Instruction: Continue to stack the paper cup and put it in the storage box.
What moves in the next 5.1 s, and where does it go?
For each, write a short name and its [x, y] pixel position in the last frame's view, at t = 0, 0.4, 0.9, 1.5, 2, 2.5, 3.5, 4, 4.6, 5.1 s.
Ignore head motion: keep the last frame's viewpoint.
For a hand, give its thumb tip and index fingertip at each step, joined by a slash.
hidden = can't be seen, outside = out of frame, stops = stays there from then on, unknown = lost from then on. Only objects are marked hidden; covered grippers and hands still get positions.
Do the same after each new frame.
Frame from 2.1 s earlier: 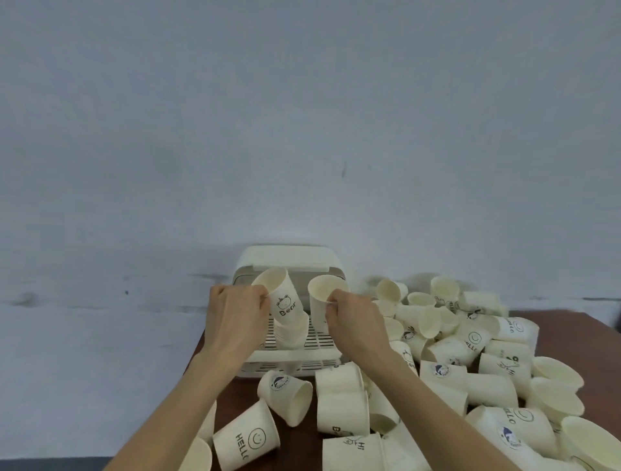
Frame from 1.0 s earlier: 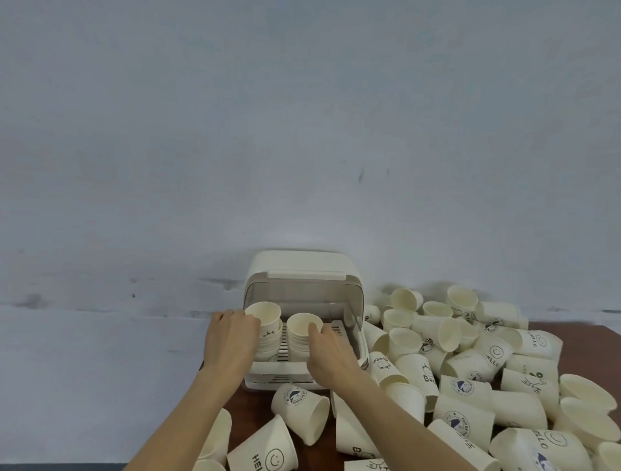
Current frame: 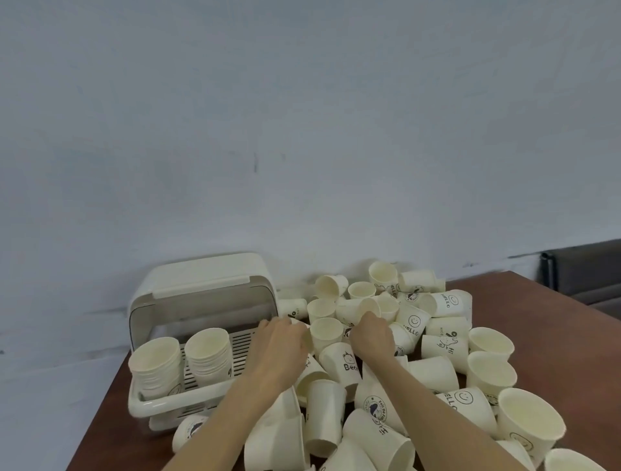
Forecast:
paper cup with blue logo: [327, 333] [327, 333] [329, 328] [303, 305] [230, 308] [179, 320] [156, 340] [159, 355] [151, 357] [151, 357]
white paper cup: [357, 310] [358, 308] [363, 301] [336, 296] [266, 304] [228, 311] [207, 344] stops
left hand: [300, 331]/[306, 322] [313, 341]/[320, 330] [310, 336]/[318, 334] [290, 304]/[293, 304] [213, 302]/[216, 307] [157, 317]/[159, 325] [128, 349]/[132, 357] [139, 371]/[146, 369] [261, 343]/[266, 331] [330, 323]/[326, 316]
right hand: [360, 328]/[363, 329] [361, 324]/[359, 326] [372, 312]/[373, 322] [343, 307]/[346, 321] [275, 307]/[281, 321] [234, 312]/[242, 320] [222, 353]/[215, 349] [229, 356]/[217, 334] [328, 341]/[314, 319] [390, 316]/[387, 310]

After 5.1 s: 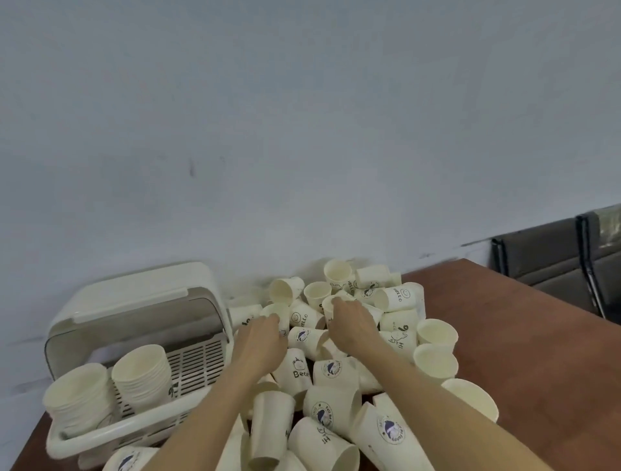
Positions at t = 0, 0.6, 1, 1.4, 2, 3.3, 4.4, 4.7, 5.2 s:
white paper cup: [285, 289] [285, 289] [287, 287] [296, 278] [271, 285] [138, 340] [70, 385] stops
paper cup with black doodle: [340, 274] [340, 274] [334, 274] [333, 267] [323, 272] [202, 313] [141, 336] [137, 348] [139, 363]
left hand: [277, 330]/[276, 322] [287, 295]/[284, 297] [293, 293]/[288, 297] [286, 281]/[293, 289] [258, 285]/[267, 295] [114, 335]/[119, 354] [28, 418]/[54, 396] [47, 407]/[56, 382] [69, 390]/[84, 371]
right hand: [338, 317]/[336, 311] [353, 281]/[349, 281] [347, 285]/[345, 286] [345, 274]/[342, 277] [337, 276]/[333, 279] [204, 312]/[213, 315] [146, 344]/[143, 336] [145, 357]/[140, 353] [146, 381]/[142, 358]

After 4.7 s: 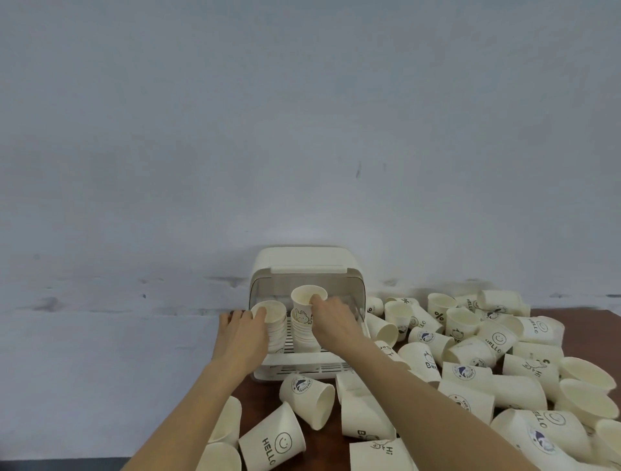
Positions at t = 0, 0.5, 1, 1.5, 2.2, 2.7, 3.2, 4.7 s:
paper cup with black doodle: [307, 303] [306, 315] stops
paper cup with blue logo: [586, 402] [586, 402] [586, 402] [590, 402] [596, 402] [597, 390] [573, 362] [294, 285]
white paper cup: [587, 374] [587, 374] [587, 374] [587, 374] [585, 375] [604, 380] [601, 357] [322, 289]
left hand: [261, 324]/[262, 310] [282, 316]/[285, 308] [361, 334]/[364, 324] [480, 366]/[480, 350] [579, 406]/[576, 403] [583, 378]/[576, 382] [557, 347]/[548, 353] [281, 279]/[281, 291]
right hand: [324, 310]/[318, 307] [324, 328]/[317, 310] [413, 336]/[401, 317] [554, 358]/[538, 338] outside/[610, 382] outside outside [337, 285]/[341, 296]

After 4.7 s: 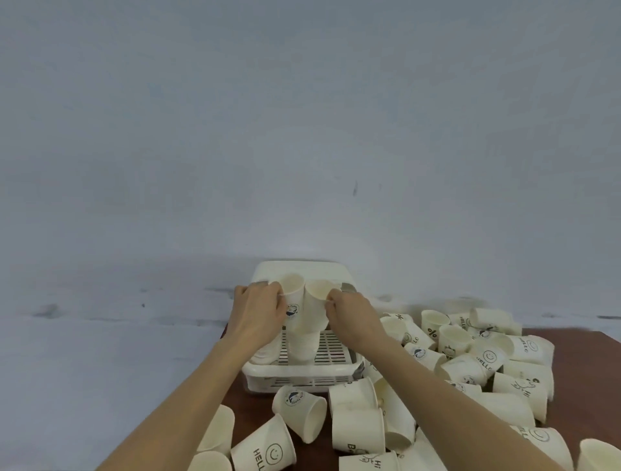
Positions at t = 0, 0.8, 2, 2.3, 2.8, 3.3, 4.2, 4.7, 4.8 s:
paper cup with blue logo: [290, 298] [266, 309] [258, 321] stops
white paper cup: [317, 303] [303, 328] stops
paper cup with smiley print: outside outside outside outside outside outside outside [542, 377] [520, 369]
white paper cup: outside outside outside outside outside outside outside [615, 433] [586, 417]
left hand: [278, 292]/[277, 303] [255, 305]/[253, 315] [361, 366]/[364, 344] [435, 399]/[439, 371] [584, 468]/[587, 439] outside [619, 435]/[611, 439] [536, 370]/[528, 374] [513, 361]/[504, 365]
right hand: [331, 299]/[335, 309] [322, 343]/[315, 336] [390, 386]/[379, 361] [445, 407]/[436, 378] outside outside outside outside [605, 438]/[611, 459]

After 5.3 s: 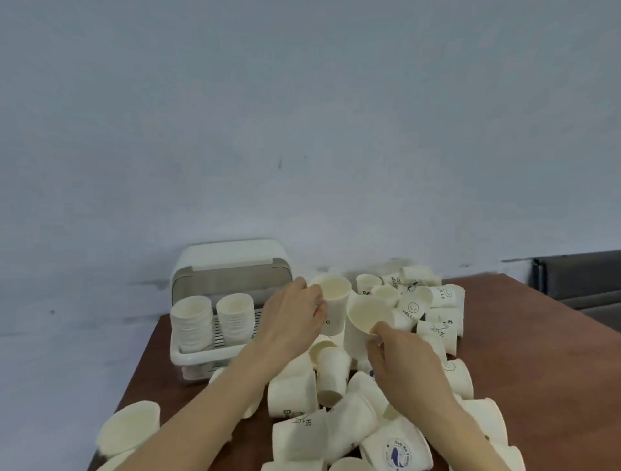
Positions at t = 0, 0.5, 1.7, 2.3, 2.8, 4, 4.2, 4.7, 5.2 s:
paper cup with smiley print: [332, 302] [242, 298] [186, 290] [191, 309] stops
white paper cup: [367, 323] [270, 314] [233, 307] stops
paper cup with bear print: [292, 394] [292, 394] [292, 394] [292, 394] [292, 394] [297, 401] [296, 402] [299, 389] [286, 363]
paper cup with bear print: [346, 337] [346, 337] [346, 337] [346, 337] [346, 337] [342, 334] [342, 334] [340, 334] [311, 319]
left hand: [323, 294]/[319, 300] [235, 293]/[231, 297] [176, 293]/[174, 293] [190, 324]/[181, 299] [185, 348]/[184, 331] [298, 381]/[308, 370] [292, 373]/[301, 372] [284, 363]/[291, 362] [282, 340]/[278, 339]
right hand: [373, 336]/[378, 347] [275, 321]/[278, 327] [244, 319]/[245, 319] [252, 328]/[244, 311] [251, 359]/[238, 332] [348, 358]/[342, 356] [345, 358]/[340, 357] [345, 351]/[343, 354] [328, 313]/[320, 315]

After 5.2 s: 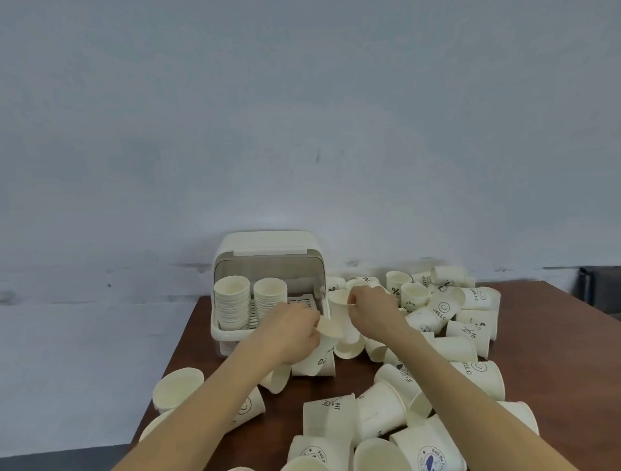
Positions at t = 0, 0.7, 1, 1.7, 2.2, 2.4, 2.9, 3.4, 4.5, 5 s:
paper cup with bear print: [319, 347] [261, 322] [250, 323] [237, 265] [234, 274] [234, 285] stops
paper cup with bear print: [343, 309] [268, 273] [269, 289] stops
left hand: [317, 324]/[312, 324] [255, 305]/[252, 303] [246, 306]/[243, 304] [229, 263]/[223, 264] [225, 275]/[225, 274] [221, 294]/[226, 291] [246, 308]/[245, 283] [325, 328]/[329, 316] [418, 350]/[433, 344] [416, 364]/[430, 359]
right hand: [360, 304]/[352, 305] [284, 270]/[279, 271] [283, 290]/[284, 302] [295, 301]/[287, 288] [304, 313]/[301, 311] [304, 317]/[300, 314] [313, 331]/[307, 321] [352, 342]/[347, 335] [503, 370]/[503, 370] [501, 376]/[501, 375]

